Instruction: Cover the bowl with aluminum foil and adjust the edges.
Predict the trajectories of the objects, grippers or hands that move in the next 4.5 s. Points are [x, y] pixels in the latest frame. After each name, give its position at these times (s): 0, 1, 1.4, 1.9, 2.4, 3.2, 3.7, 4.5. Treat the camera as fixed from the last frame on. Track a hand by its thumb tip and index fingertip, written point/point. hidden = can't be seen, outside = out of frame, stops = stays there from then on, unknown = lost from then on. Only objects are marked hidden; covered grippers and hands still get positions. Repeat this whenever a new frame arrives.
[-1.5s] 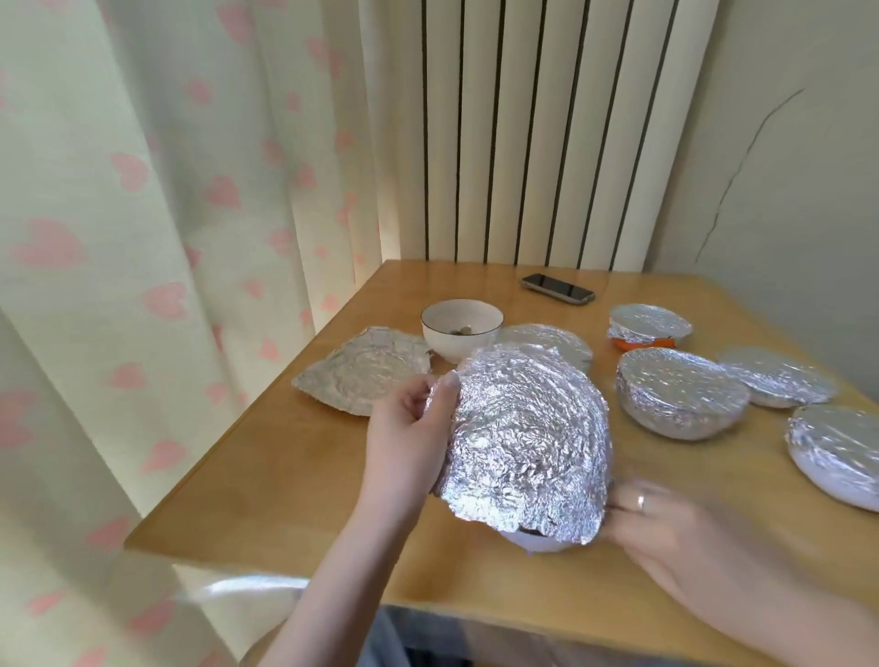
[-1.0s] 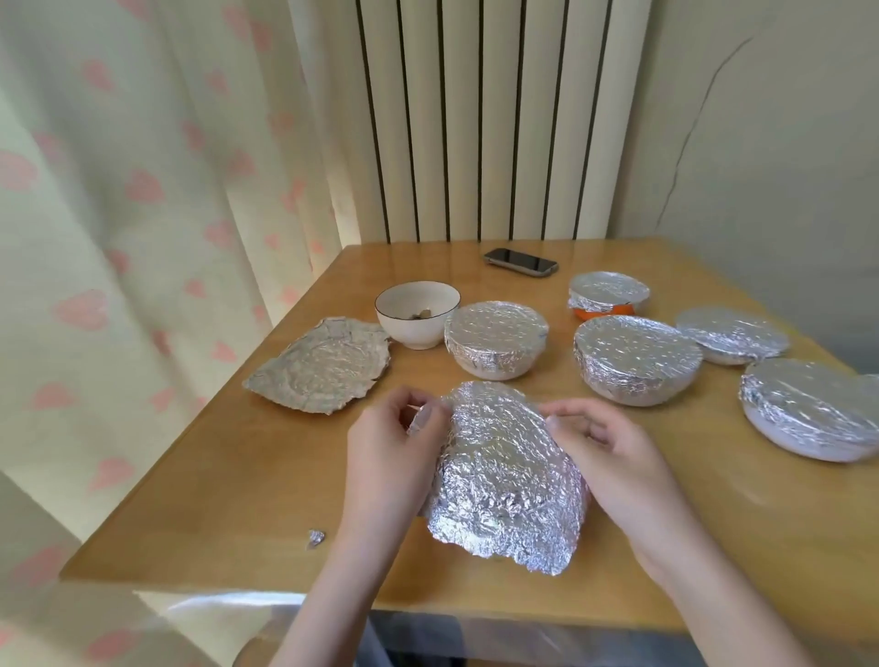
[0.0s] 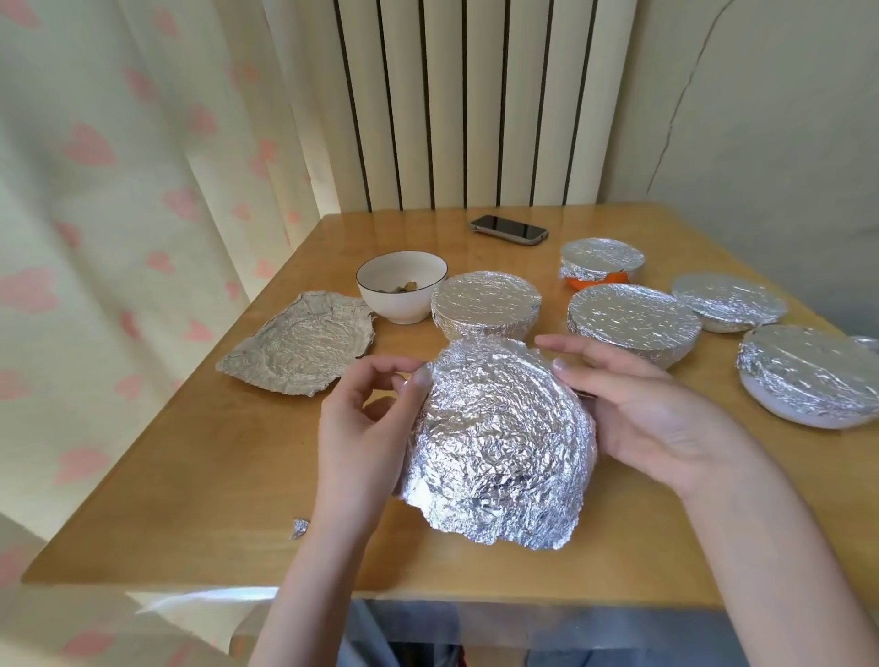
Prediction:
crinkled aluminum foil sheet: [497, 440] [481, 449] [485, 451] [477, 445] [482, 447] [473, 456] [467, 453] [489, 427]
small white bowl: hidden hidden hidden [481, 493] [481, 496] [472, 483] [466, 482] [488, 457]
left hand: [426, 370]/[426, 369] [534, 525]/[470, 357] [512, 530]/[463, 364] [382, 356]/[406, 364] [448, 365]/[472, 369] [437, 345]/[490, 397] [401, 355]/[465, 376] [365, 353]/[385, 344]
right hand: [549, 376]/[526, 346] [480, 398]/[469, 362] [477, 402]/[486, 379] [538, 376]/[532, 356] [541, 366]/[494, 389] [546, 402]/[524, 390] [543, 409]/[544, 388] [617, 348]/[555, 355]

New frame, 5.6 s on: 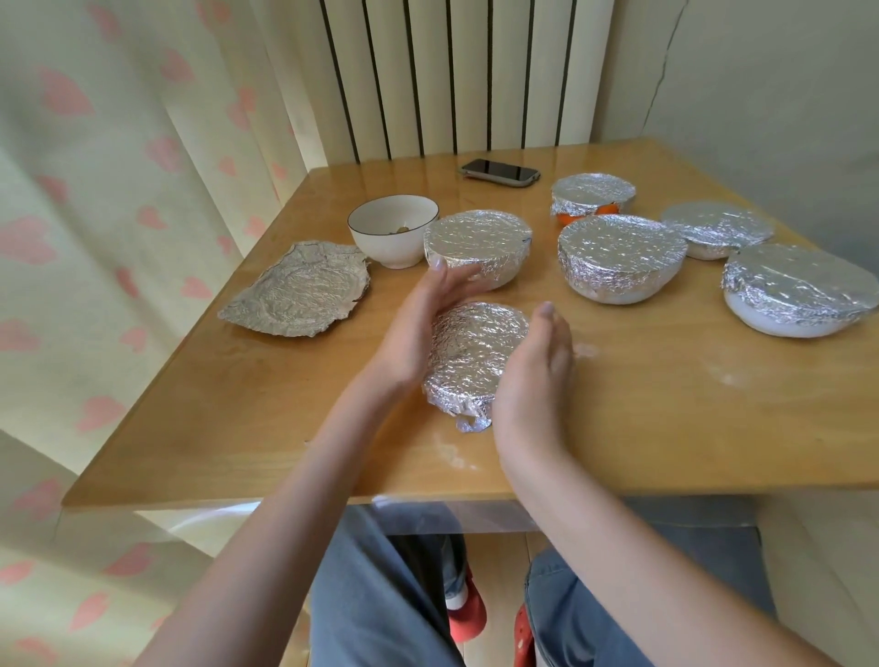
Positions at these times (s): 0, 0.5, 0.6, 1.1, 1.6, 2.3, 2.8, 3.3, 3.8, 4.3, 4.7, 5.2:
crinkled aluminum foil sheet: [474, 353] [491, 351] [485, 350] [483, 341] [484, 341] [489, 326] [464, 329] [476, 331] [496, 341] [499, 342] [499, 340] [489, 344]
small white bowl: [474, 378] [491, 378] [485, 379] [483, 369] [484, 367] [493, 352] [464, 354] [476, 356] [495, 360] [500, 361] [501, 360] [489, 366]
left hand: [441, 254]/[474, 269] [410, 274]/[418, 277] [390, 261]/[396, 253] [425, 258]/[452, 270] [398, 249]/[392, 239] [420, 275]/[426, 277] [409, 251]/[447, 259] [413, 256]/[443, 276] [483, 408]/[558, 291] [500, 396]/[547, 318] [501, 393]/[544, 319] [472, 423]/[538, 273]
right hand: [550, 309]/[541, 295] [535, 250]/[474, 302] [572, 261]/[514, 291] [557, 280]/[507, 281] [578, 295]/[560, 277] [534, 249]/[466, 282] [534, 295]/[524, 280] [540, 253]/[477, 278] [509, 391]/[539, 361] [506, 367]/[533, 365] [515, 348]/[547, 347] [498, 381]/[526, 357]

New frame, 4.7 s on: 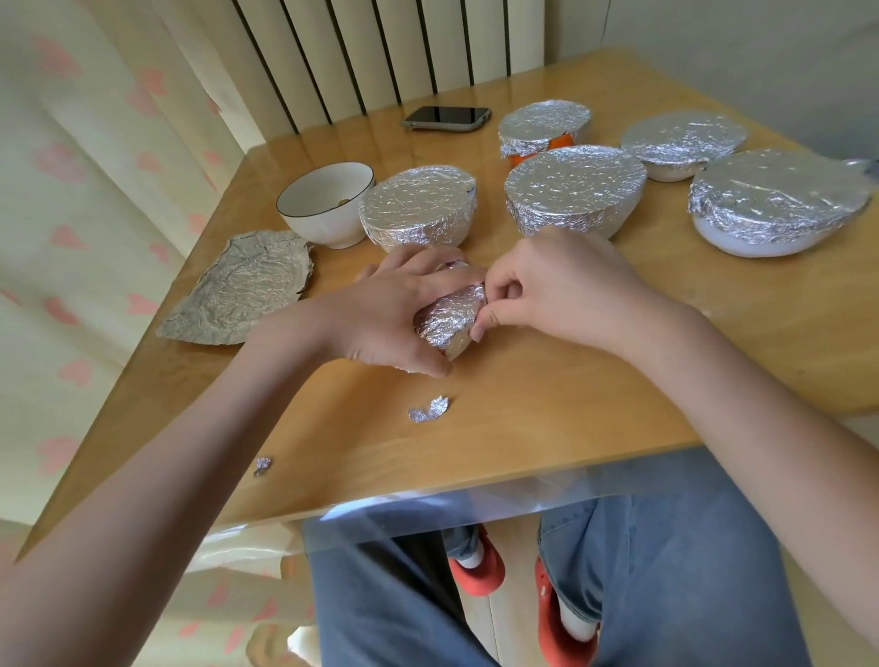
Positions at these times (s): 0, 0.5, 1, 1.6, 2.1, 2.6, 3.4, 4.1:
crinkled aluminum foil sheet: [445, 315] [429, 324] [432, 326] [430, 322] [426, 331] [423, 330] [415, 328] [427, 342]
small white bowl: [449, 337] [430, 349] [436, 349] [434, 346] [426, 355] [424, 354] [417, 355] [427, 363]
left hand: [451, 375]/[494, 282] [422, 414]/[473, 233] [425, 392]/[492, 288] [430, 384]/[489, 283] [431, 429]/[486, 277] [424, 406]/[483, 297] [396, 404]/[472, 285] [433, 418]/[498, 279]
right hand: [460, 323]/[497, 315] [438, 367]/[474, 331] [453, 360]/[479, 348] [455, 334]/[481, 314] [428, 358]/[469, 333] [449, 340]/[479, 326] [449, 390]/[458, 379] [430, 384]/[466, 353]

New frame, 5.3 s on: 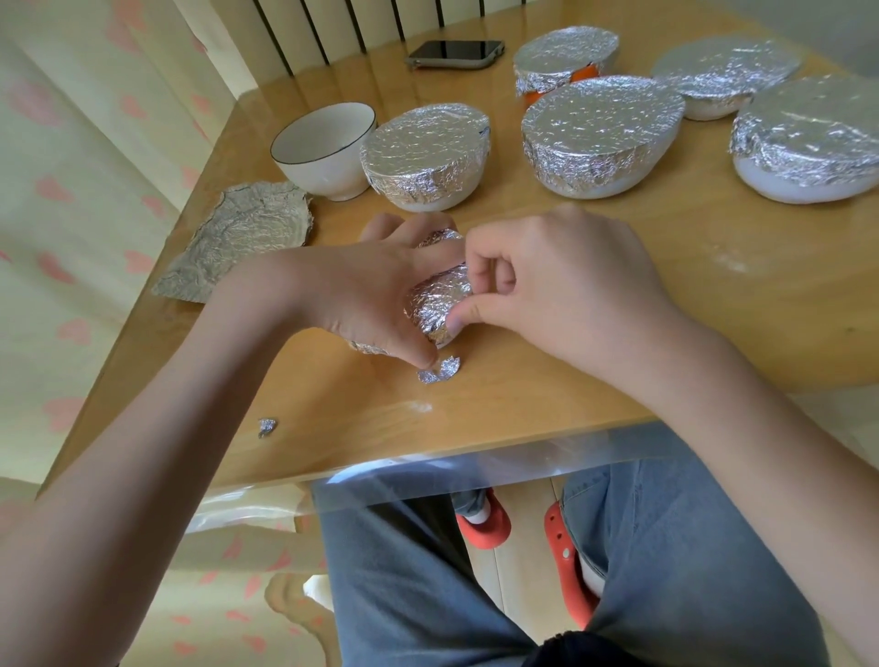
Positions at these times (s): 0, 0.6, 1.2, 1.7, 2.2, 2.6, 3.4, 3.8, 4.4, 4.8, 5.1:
crinkled aluminum foil sheet: [433, 296] [416, 281] [419, 292] [416, 292] [430, 281] [416, 300] [417, 303] [420, 303] [419, 297] [412, 294] [408, 300]
small white bowl: [434, 320] [423, 310] [420, 316] [420, 318] [406, 334] [421, 330] [420, 330] [422, 330] [423, 326] [415, 321] [406, 328]
left hand: [437, 375]/[495, 293] [440, 373]/[435, 172] [415, 359]/[480, 232] [420, 369]/[485, 256] [459, 345]/[451, 215] [387, 392]/[487, 240] [395, 378]/[483, 258] [398, 379]/[483, 255] [396, 379]/[483, 261] [423, 401]/[444, 198] [400, 399]/[464, 234]
right hand: [430, 318]/[488, 286] [463, 342]/[481, 309] [417, 331]/[464, 321] [427, 319]/[481, 294] [455, 290]/[483, 278] [409, 363]/[459, 310] [435, 341]/[500, 312] [434, 325]/[483, 319] [448, 318]/[482, 293] [441, 341]/[473, 303] [409, 337]/[456, 314]

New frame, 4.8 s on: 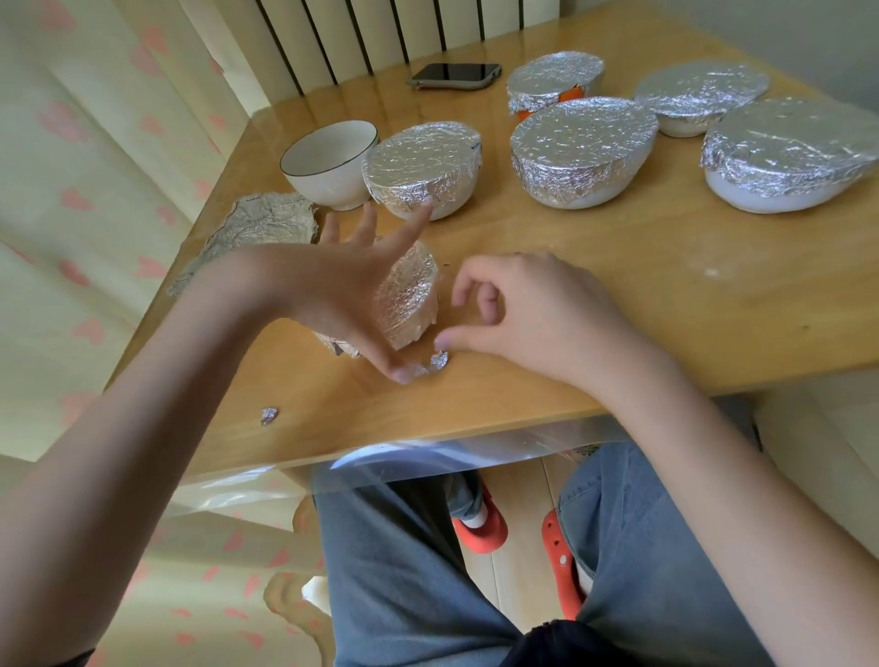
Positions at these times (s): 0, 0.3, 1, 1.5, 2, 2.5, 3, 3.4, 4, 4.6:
crinkled aluminum foil sheet: [404, 293] [400, 298] [397, 297] [395, 287] [387, 300] [385, 298] [385, 299] [385, 298] [373, 300] [373, 300]
small white bowl: [407, 318] [398, 324] [402, 323] [398, 314] [387, 326] [388, 325] [390, 325] [390, 323] [378, 327] [379, 325]
left hand: [412, 390]/[435, 206] [392, 389]/[453, 240] [393, 383]/[448, 245] [427, 368]/[416, 230] [381, 392]/[437, 234] [383, 392]/[436, 236] [387, 389]/[435, 240] [386, 387]/[440, 245] [383, 396]/[427, 209] [388, 369]/[432, 248]
right hand: [428, 335]/[460, 302] [401, 332]/[444, 312] [423, 328]/[462, 291] [430, 279]/[462, 269] [393, 330]/[435, 306] [416, 315]/[439, 301] [410, 318]/[439, 288] [405, 300]/[431, 286] [411, 330]/[423, 277] [415, 308]/[424, 290]

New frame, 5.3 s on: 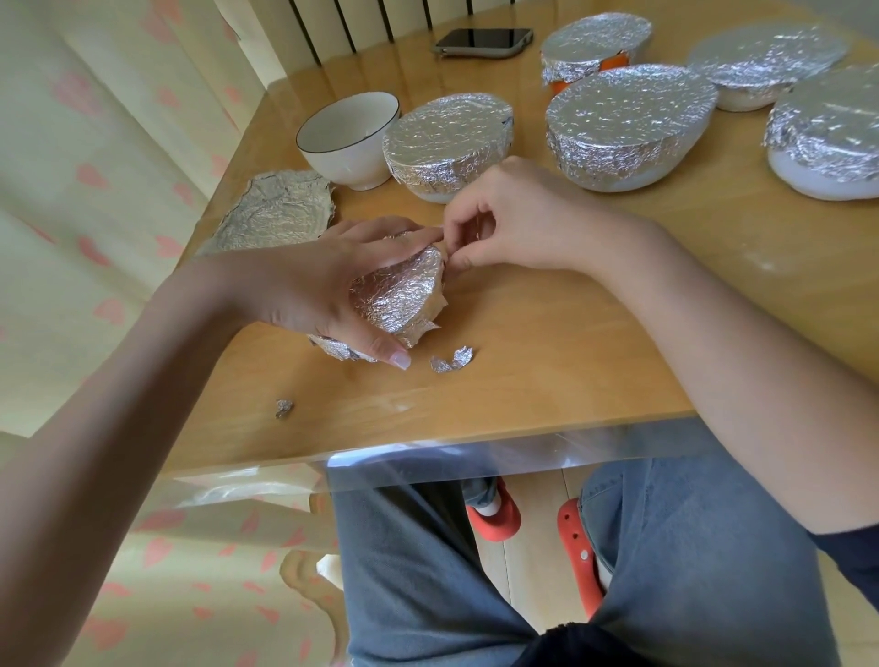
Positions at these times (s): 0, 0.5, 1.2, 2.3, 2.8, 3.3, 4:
crinkled aluminum foil sheet: [396, 292] [388, 298] [387, 303] [385, 296] [394, 300] [386, 310] [387, 307]
small white bowl: [401, 318] [395, 328] [388, 329] hidden [382, 347] [383, 337] [393, 335]
left hand: [410, 372]/[456, 226] [402, 398]/[447, 214] [400, 384]/[453, 245] unknown
right hand: [448, 267]/[447, 265] [425, 352]/[445, 297] [398, 343]/[441, 304] [410, 314]/[478, 280] [426, 293]/[482, 272] [389, 346]/[444, 316] [413, 328]/[458, 294]

